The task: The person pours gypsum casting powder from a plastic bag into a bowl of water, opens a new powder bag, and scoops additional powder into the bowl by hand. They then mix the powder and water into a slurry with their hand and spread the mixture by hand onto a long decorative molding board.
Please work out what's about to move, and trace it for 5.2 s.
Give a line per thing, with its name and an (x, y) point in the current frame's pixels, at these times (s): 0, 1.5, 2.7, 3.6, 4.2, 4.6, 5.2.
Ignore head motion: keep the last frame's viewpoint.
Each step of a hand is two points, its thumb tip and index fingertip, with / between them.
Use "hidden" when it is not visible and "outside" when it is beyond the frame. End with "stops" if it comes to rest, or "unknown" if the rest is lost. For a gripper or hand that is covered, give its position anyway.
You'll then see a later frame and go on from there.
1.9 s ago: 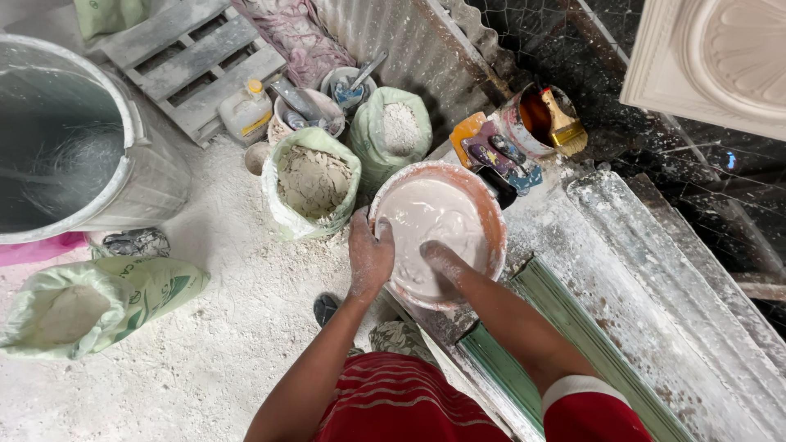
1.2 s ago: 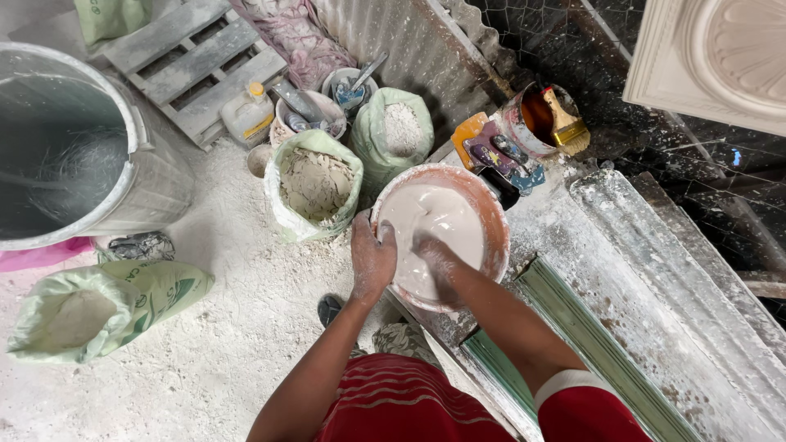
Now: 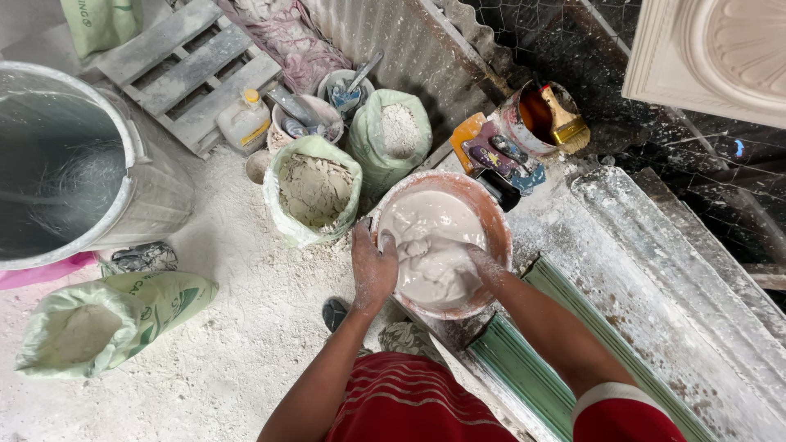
right hand: (431, 271)/(418, 257) (417, 278)/(410, 276) (418, 247)/(418, 247) (404, 254)/(403, 254) (442, 250)/(438, 249) (412, 273)/(408, 272) (426, 246)/(421, 244)

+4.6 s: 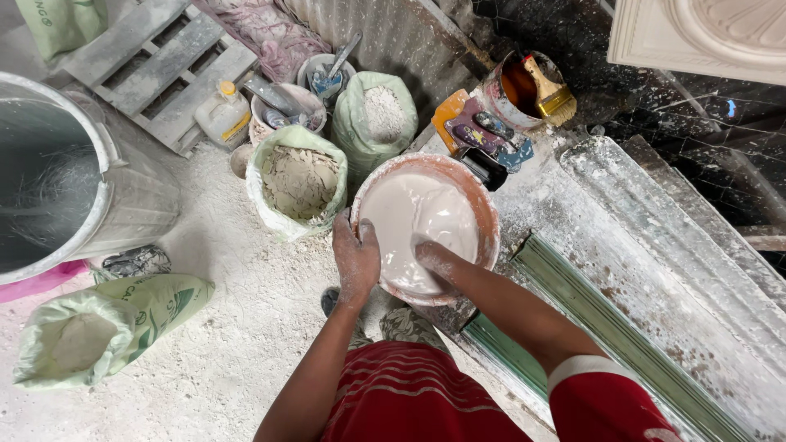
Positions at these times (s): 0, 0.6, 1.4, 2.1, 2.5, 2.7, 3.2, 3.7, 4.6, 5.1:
left hand: (365, 222)/(353, 209) (366, 220)/(349, 209) (365, 222)/(353, 208) (367, 222)/(351, 209) (363, 218)/(349, 206) (361, 217)/(344, 204) (350, 213)/(341, 203) (347, 211)/(336, 201) stops
right hand: (405, 257)/(401, 256) (417, 229)/(412, 227) (433, 232)/(428, 229) (424, 232)/(420, 235) (403, 252)/(403, 255) (411, 251)/(410, 253) (395, 230)/(394, 232) (394, 227)/(390, 229) (390, 233)/(384, 227) (407, 249)/(405, 243)

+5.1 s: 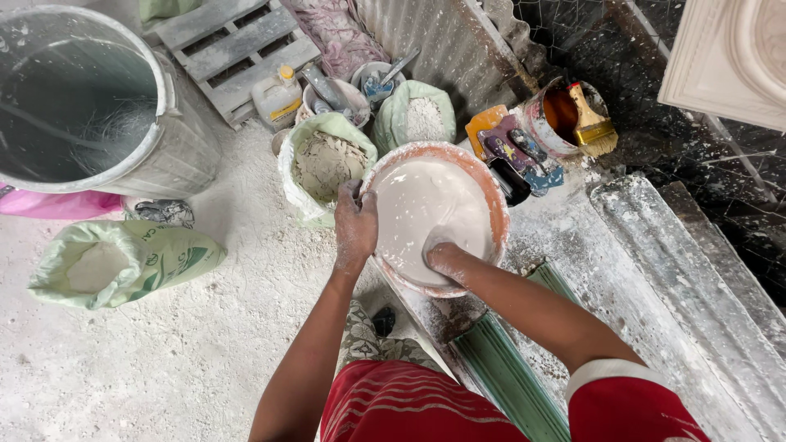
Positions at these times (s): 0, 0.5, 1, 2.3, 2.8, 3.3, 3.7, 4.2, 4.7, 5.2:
right hand: (422, 256)/(421, 251) (403, 232)/(403, 227) (392, 230)/(392, 224) (414, 259)/(416, 252) (406, 235)/(409, 230) (412, 234)/(412, 229) (403, 254)/(405, 248) (421, 240)/(423, 235) (420, 260)/(422, 255) (402, 263)/(405, 260)

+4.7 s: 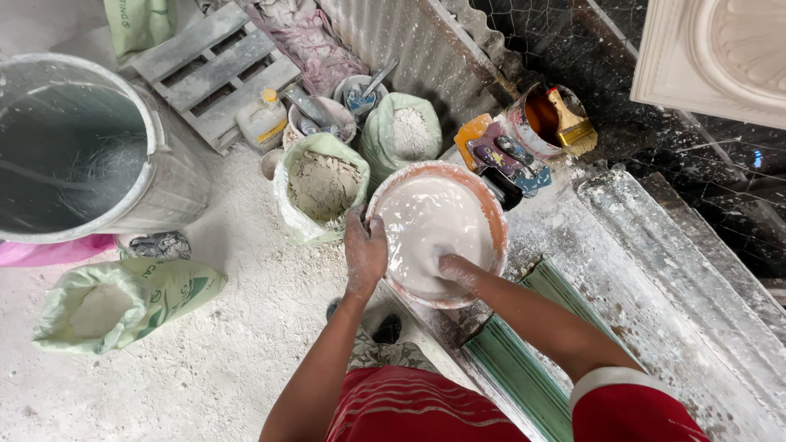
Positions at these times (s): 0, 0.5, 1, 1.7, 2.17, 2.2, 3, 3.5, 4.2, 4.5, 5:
right hand: (421, 267)/(423, 262) (405, 273)/(407, 269) (399, 264)/(404, 262) (424, 257)/(425, 250) (446, 290)/(445, 277) (444, 290)/(443, 277) (408, 272)/(407, 260) (437, 281)/(435, 270) (413, 270)/(411, 260) (408, 271)/(403, 259) (446, 277)/(446, 269)

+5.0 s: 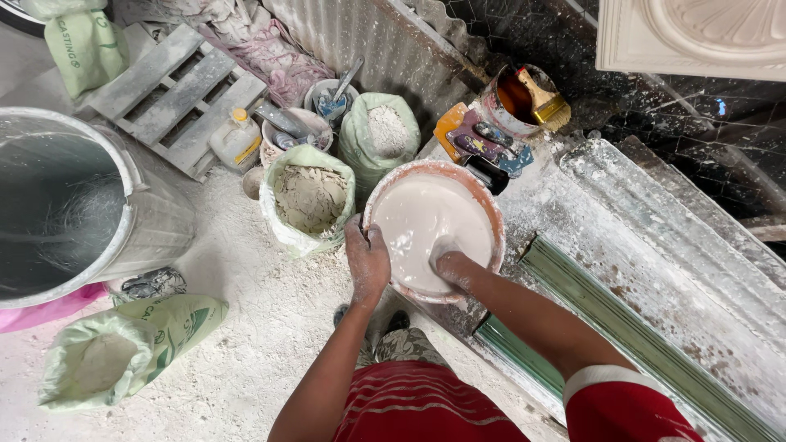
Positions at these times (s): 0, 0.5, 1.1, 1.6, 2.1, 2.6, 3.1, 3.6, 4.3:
right hand: (444, 267)/(442, 259) (442, 258)/(446, 246) (394, 241)/(404, 243) (431, 245)/(439, 240) (413, 275)/(419, 269) (412, 256)/(419, 250) (412, 260)/(401, 242) (447, 271)/(441, 260) (448, 214)/(438, 209)

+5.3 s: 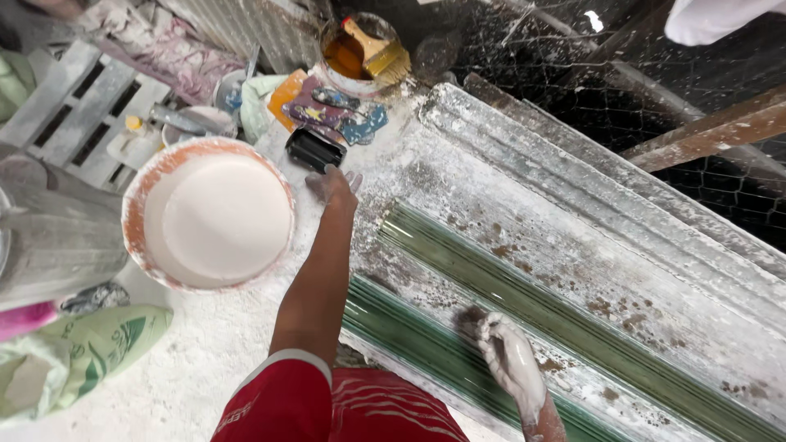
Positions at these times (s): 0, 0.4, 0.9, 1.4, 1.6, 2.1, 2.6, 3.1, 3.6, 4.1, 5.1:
black plastic scoop: (316, 150) (344, 176) (237, 209) (255, 204) (244, 198) (322, 182) (396, 219) (405, 229) (585, 325) outside outside
left hand: (331, 159)/(314, 164) (309, 181)/(303, 167) (250, 229)/(242, 195) (228, 212)/(233, 197) (212, 208)/(219, 189) (282, 191)/(294, 179) (375, 214)/(380, 199) (393, 221)/(395, 206) (583, 315)/(582, 305) outside outside
right hand: (492, 329)/(490, 322) (478, 303)/(476, 299) (429, 300)/(425, 297) (437, 304)/(434, 305) (443, 304)/(439, 302) (476, 340)/(475, 337) (508, 409)/(507, 406) (520, 413)/(522, 409) outside outside outside

